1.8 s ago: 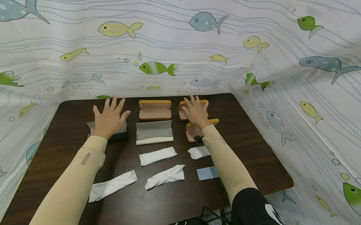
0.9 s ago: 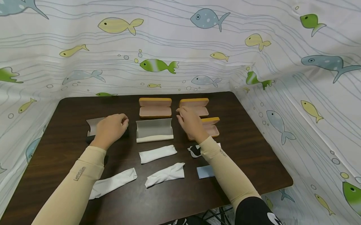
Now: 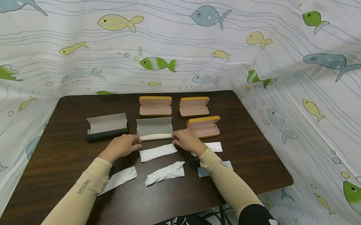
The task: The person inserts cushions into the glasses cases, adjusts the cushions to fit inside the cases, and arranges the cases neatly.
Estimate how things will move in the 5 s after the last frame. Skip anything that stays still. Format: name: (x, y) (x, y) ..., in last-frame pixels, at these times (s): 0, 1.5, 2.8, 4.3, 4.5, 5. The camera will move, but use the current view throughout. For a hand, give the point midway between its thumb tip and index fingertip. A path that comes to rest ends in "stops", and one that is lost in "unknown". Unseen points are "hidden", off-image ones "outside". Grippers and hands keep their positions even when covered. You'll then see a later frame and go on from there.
folded white cloth: (158, 152) (157, 152) (156, 143) (154, 136) (153, 134) (153, 130)
left hand: (138, 147) (138, 157) (140, 144) (136, 136) (135, 134) (134, 130)
right hand: (169, 142) (167, 150) (164, 144) (165, 133) (165, 131) (164, 128)

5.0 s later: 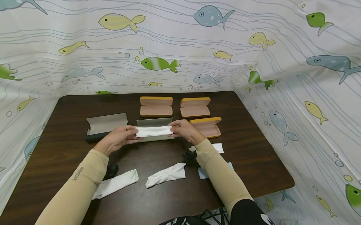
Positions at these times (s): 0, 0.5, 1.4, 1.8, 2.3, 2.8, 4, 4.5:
left hand: (135, 131) (131, 124) (134, 128) (133, 127) (133, 120) (134, 122) (139, 141) (138, 141)
right hand: (165, 129) (164, 126) (166, 126) (167, 125) (170, 118) (168, 120) (167, 138) (167, 138)

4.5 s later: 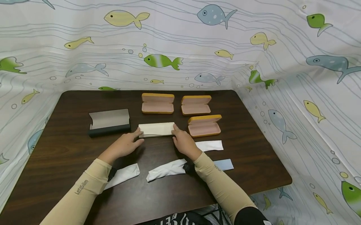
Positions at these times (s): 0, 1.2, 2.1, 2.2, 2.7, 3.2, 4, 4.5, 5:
left hand: (140, 136) (143, 149) (151, 166) (151, 167) (151, 169) (150, 170) (151, 170) stops
right hand: (168, 135) (172, 147) (173, 159) (173, 160) (173, 162) (176, 164) (177, 165) (176, 164) (174, 162)

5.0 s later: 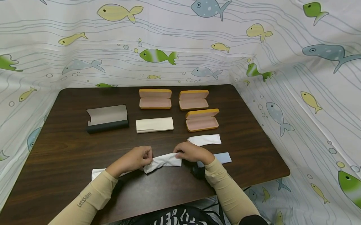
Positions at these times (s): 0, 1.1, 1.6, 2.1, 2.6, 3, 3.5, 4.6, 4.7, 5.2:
wrinkled white cloth: (163, 161) (161, 152) (161, 151) (160, 149) (160, 149) (160, 149) (159, 149) (155, 137) (154, 136) (152, 129)
left hand: (148, 162) (150, 150) (151, 151) (150, 147) (149, 147) (149, 147) (148, 148) (143, 133) (143, 132) (140, 125)
right hand: (171, 157) (169, 150) (167, 147) (167, 143) (167, 143) (167, 143) (167, 144) (164, 132) (164, 130) (163, 124)

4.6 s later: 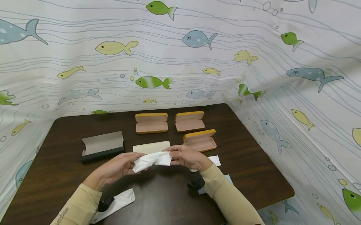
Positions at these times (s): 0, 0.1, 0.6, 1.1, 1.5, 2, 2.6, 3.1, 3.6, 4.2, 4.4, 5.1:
wrinkled white cloth: (152, 160) (151, 159) (149, 152) (148, 141) (147, 134) (147, 127) (148, 124) (150, 127) stops
left hand: (141, 157) (140, 156) (137, 149) (134, 138) (133, 129) (133, 121) (132, 119) (132, 122) (131, 121) (132, 114) (132, 115) (133, 125)
right hand: (162, 154) (161, 153) (160, 146) (158, 136) (158, 129) (156, 124) (157, 120) (159, 122) (164, 120) (161, 114) (160, 114) (160, 122)

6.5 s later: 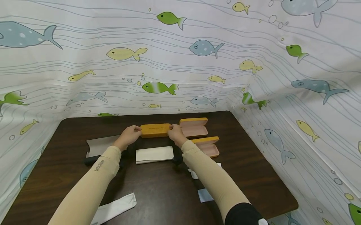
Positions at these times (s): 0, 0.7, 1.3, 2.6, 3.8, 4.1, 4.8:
left hand: (138, 131) (128, 137) (112, 162) (100, 197) (99, 209) stops
right hand: (165, 129) (161, 129) (137, 147) (116, 194) (118, 199) (120, 202) (120, 203)

